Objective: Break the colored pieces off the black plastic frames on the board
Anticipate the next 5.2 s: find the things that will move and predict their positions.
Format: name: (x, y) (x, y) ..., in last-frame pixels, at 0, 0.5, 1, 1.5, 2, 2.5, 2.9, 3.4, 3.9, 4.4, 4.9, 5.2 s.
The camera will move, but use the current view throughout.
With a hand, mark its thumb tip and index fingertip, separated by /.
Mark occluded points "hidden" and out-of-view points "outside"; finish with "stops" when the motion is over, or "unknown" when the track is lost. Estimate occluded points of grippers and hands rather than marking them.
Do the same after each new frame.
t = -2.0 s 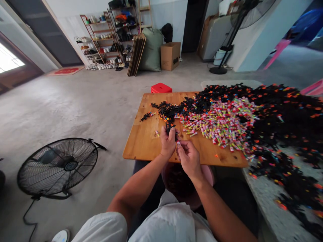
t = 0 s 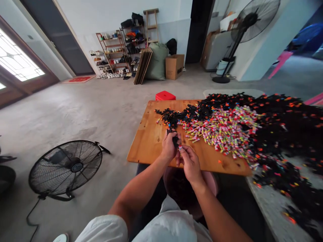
black plastic toy gun frame: (173, 136) (175, 136) (175, 137) (174, 140) (173, 140) (171, 139) (173, 141) (174, 145) (173, 145) (174, 146) (175, 147) (177, 150)
small pink and white tube: (181, 148) (183, 150) (183, 153) (183, 154) (183, 155) (183, 155) (185, 153) (186, 150) (187, 151) (188, 153) (187, 155) (189, 157)
left hand: (176, 133)/(174, 132) (180, 134)/(176, 133) (182, 137)/(177, 136) (179, 138)/(176, 140) (180, 138)/(174, 140) (176, 135)/(174, 140) (180, 139)/(177, 146) (183, 153)/(181, 151) (184, 152)/(181, 150) (186, 154)/(182, 152) (186, 155)/(182, 156) (188, 158)/(187, 159)
right hand: (181, 149)/(179, 150) (185, 150)/(183, 153) (185, 153)/(181, 155) (185, 152)/(181, 157) (185, 154)/(180, 156) (184, 158)/(181, 154) (184, 153)/(182, 154) (186, 151)/(184, 153) (188, 153)/(183, 151) (191, 155)/(184, 155) (187, 158)/(182, 157) (190, 159)/(185, 163)

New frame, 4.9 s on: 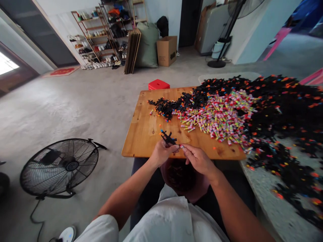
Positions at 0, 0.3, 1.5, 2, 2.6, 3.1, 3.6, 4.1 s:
black plastic toy gun frame: hidden hidden hidden (159, 114) (171, 127) (171, 126) (181, 140) (183, 143)
small pink and white tube: hidden hidden hidden hidden hidden (189, 134) (189, 139) (192, 143)
left hand: (181, 146)/(177, 148) (183, 150)/(182, 150) (162, 113)/(163, 114) (161, 117)/(162, 116) (170, 131)/(171, 124) (174, 128)/(174, 127) (188, 142)/(190, 141) (190, 146)/(189, 150)
right hand: (182, 149)/(177, 149) (185, 150)/(181, 154) (189, 132)/(186, 132) (179, 132)/(178, 132) (179, 131)/(182, 130) (187, 135)/(188, 137) (190, 139)/(190, 138) (191, 142)/(190, 142)

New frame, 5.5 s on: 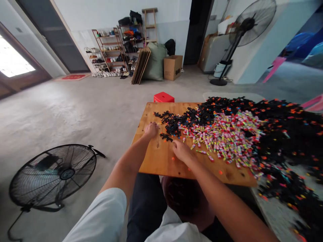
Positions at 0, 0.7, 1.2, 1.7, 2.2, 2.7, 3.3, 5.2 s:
black plastic toy gun frame: (166, 137) (168, 140) (170, 145) (186, 156) (189, 163) (189, 169) (190, 176) hidden
small pink and white tube: hidden (186, 154) (187, 150) (193, 156) (195, 162) (198, 164) (200, 170) hidden
left hand: (158, 127)/(157, 127) (170, 142)/(169, 139) (174, 148)/(173, 147) (191, 162)/(190, 163) (200, 170)/(191, 175) (207, 174)/(194, 176) (202, 178)/(196, 181) (168, 129)/(168, 130)
right hand: (175, 146)/(173, 144) (185, 153)/(184, 152) (185, 151)/(184, 152) (194, 157)/(190, 156) (196, 159)/(194, 161) (199, 160)/(197, 164) (202, 165)/(200, 169) (184, 141)/(186, 141)

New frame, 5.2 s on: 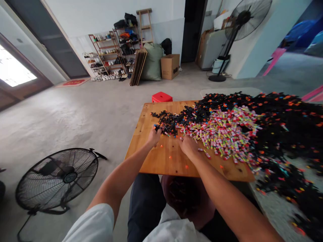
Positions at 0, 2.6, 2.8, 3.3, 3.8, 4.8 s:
black plastic toy gun frame: (157, 128) (170, 144) (168, 141) (171, 142) (176, 149) hidden
left hand: (164, 129)/(164, 130) (182, 149)/(181, 149) (179, 146)/(177, 144) (182, 147)/(179, 145) (190, 160)/(192, 157) unknown
right hand: (180, 140)/(182, 139) (186, 152)/(184, 148) (189, 151)/(186, 145) (188, 154)/(185, 150) (192, 160)/(189, 158) (190, 149)/(188, 149)

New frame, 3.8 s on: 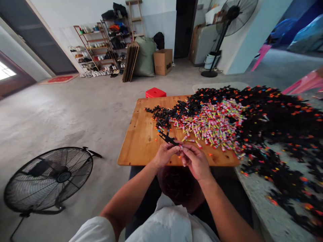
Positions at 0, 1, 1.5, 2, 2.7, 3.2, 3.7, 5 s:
black plastic toy gun frame: hidden hidden (166, 131) (171, 137) (178, 142) (178, 146) (179, 148) hidden
small pink and white tube: hidden hidden (182, 149) (187, 142) (188, 143) (189, 145) (187, 146) hidden
right hand: (183, 148)/(181, 147) (183, 140)/(181, 141) (184, 150)/(182, 147) (187, 145)/(187, 145) (191, 144)/(186, 143) (192, 143)/(189, 148) (190, 145)/(188, 149) (188, 140)/(189, 141)

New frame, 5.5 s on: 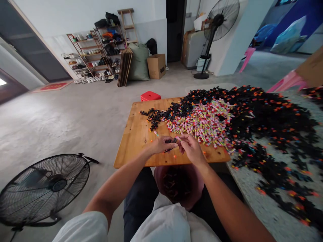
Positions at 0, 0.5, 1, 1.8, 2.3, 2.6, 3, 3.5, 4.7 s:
black plastic toy gun frame: (171, 141) (170, 145) (171, 149) (173, 151) (174, 149) (173, 149) (174, 149) (174, 151) (174, 154)
small pink and white tube: (178, 138) (178, 142) (179, 146) (181, 152) (187, 147) (183, 148) (184, 148) (185, 148) (181, 154)
left hand: (178, 145)/(177, 146) (177, 148)/(176, 150) (176, 152)/(173, 152) (179, 155)/(179, 154) (181, 153)/(183, 150) (180, 151)/(178, 153) (180, 152)/(180, 152) (181, 152)/(180, 154) (182, 161)/(176, 161)
right hand: (180, 140)/(179, 139) (181, 142)/(177, 142) (182, 146)/(177, 144) (184, 151)/(179, 150) (189, 148)/(187, 147) (187, 149)/(186, 146) (187, 150)/(185, 147) (187, 150)/(185, 147) (183, 155)/(179, 155)

